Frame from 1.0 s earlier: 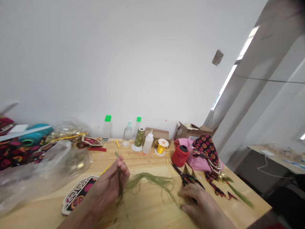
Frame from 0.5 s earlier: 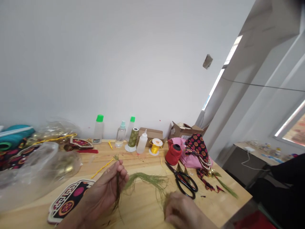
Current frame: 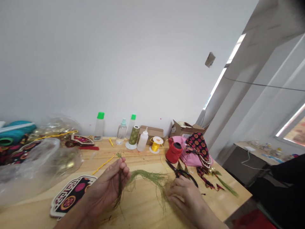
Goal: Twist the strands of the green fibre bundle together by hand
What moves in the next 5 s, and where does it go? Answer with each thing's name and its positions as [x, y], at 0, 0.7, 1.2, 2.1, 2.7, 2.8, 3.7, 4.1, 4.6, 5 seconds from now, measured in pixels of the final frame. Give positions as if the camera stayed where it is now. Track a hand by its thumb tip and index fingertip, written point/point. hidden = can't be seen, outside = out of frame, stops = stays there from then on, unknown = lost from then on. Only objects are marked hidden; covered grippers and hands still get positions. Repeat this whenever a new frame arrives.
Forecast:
green fibre bundle: [133, 174] [130, 177] [127, 179] [127, 182] [133, 181] [133, 181] [139, 176] [139, 173] [136, 174] [135, 174]
left hand: [121, 166]/[122, 161] [120, 164]/[119, 160] [124, 160]/[123, 159] [133, 163]/[139, 166] [138, 168]/[140, 173] [139, 169]/[141, 174] [141, 174]/[145, 173] [144, 183]/[147, 184] [145, 186]/[148, 187] [147, 192]/[151, 192]
right hand: [169, 196]/[168, 201] [149, 182]/[149, 186] [143, 168]/[145, 170] [132, 171]/[140, 170] [136, 170]/[146, 172] [135, 171]/[146, 170] [147, 167]/[144, 165] [146, 169]/[147, 173] [137, 174]/[137, 179] [138, 178]/[137, 180]

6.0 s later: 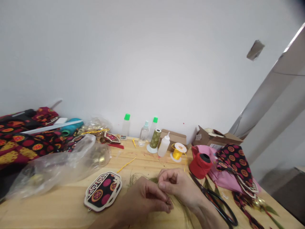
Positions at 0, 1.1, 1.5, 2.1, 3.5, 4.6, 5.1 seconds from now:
green fibre bundle: [155, 181] [159, 182] [161, 182] [156, 196] [148, 188] [151, 184] [152, 184]
left hand: [171, 210]/[174, 210] [160, 178]/[162, 182] [161, 179]/[160, 187] [163, 185]/[162, 194] [127, 152]/[130, 148] [137, 159]/[140, 156] [136, 159]/[141, 155]
right hand: [159, 186]/[161, 189] [159, 172]/[159, 176] [161, 169]/[162, 175] [160, 180]/[159, 188] [194, 221]/[187, 223] unknown

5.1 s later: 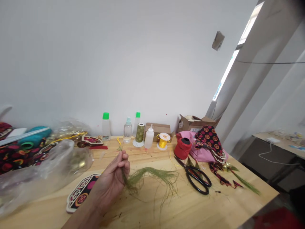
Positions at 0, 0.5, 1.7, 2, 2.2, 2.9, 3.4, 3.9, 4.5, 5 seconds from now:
green fibre bundle: [137, 175] [136, 177] [133, 182] [137, 184] [137, 184] [133, 192] [132, 195] [139, 185] [136, 184] [136, 173]
left hand: [119, 156]/[123, 151] [125, 157]/[127, 154] [142, 162]/[145, 163] [144, 163]/[149, 161] [144, 164]/[149, 161] [148, 168]/[149, 175] [150, 170]/[146, 183] [147, 170]/[147, 181] [140, 162]/[144, 163] [127, 157]/[128, 154]
right hand: [164, 224]/[156, 227] [158, 211]/[156, 211] [147, 168]/[146, 175] [147, 167]/[145, 173] [146, 169]/[144, 175] [146, 167]/[142, 167] [147, 167]/[147, 179] [152, 160]/[147, 159] [137, 172]/[136, 185] [139, 170]/[135, 186]

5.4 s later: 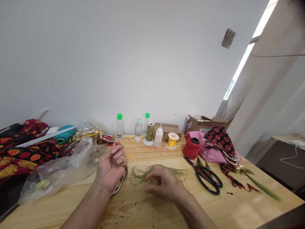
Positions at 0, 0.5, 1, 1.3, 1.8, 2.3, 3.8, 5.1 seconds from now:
green fibre bundle: [136, 172] [144, 175] [143, 175] [144, 175] [146, 174] [148, 171] [146, 182] [141, 176]
left hand: [115, 146]/[114, 144] [126, 148]/[124, 146] [133, 152]/[133, 151] [136, 152]/[135, 151] [137, 153]/[136, 151] [145, 156]/[146, 157] [149, 161]/[151, 162] [141, 154]/[143, 150]
right hand: [145, 189]/[145, 183] [176, 204]/[173, 196] [167, 175]/[167, 179] [172, 189]/[172, 189] [188, 173]/[191, 180] [173, 161]/[175, 161] [166, 162]/[167, 160] [153, 158]/[152, 164]

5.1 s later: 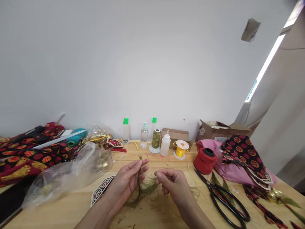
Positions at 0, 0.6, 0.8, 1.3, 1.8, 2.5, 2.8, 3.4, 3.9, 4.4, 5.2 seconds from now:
green fibre bundle: [142, 192] [144, 188] [150, 187] [149, 185] [145, 186] [152, 184] [152, 185] [150, 183] [154, 186] stops
left hand: [144, 164]/[147, 160] [139, 162]/[139, 159] [150, 166]/[152, 163] [151, 167]/[154, 166] [146, 163]/[147, 162] [152, 168]/[156, 168] [153, 169]/[159, 167] [150, 166]/[153, 168] [156, 179]/[157, 186] stops
right hand: [156, 172]/[155, 178] [161, 167]/[159, 169] [160, 168]/[158, 169] [156, 172]/[154, 173] [155, 172]/[154, 177] [166, 163]/[166, 172] [156, 174]/[153, 175] [152, 178]/[151, 185] [160, 175]/[157, 178] [159, 176]/[160, 180] [161, 175]/[159, 176]

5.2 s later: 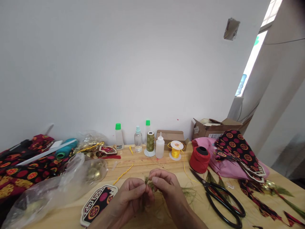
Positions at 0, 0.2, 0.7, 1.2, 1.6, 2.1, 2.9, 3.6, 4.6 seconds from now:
left hand: [148, 185]/[150, 193] [148, 186]/[150, 195] [148, 187]/[150, 196] [147, 184]/[149, 192] [148, 186]/[149, 193] [148, 186]/[149, 195] [147, 187]/[148, 195] [145, 175]/[149, 177] [151, 183]/[150, 194]
right hand: [153, 180]/[150, 182] [152, 184]/[152, 185] [152, 183]/[153, 186] [156, 180]/[157, 181] [153, 181]/[150, 180] [151, 179]/[152, 183] [155, 172]/[153, 174] [151, 179]/[151, 185] [152, 173]/[152, 179]

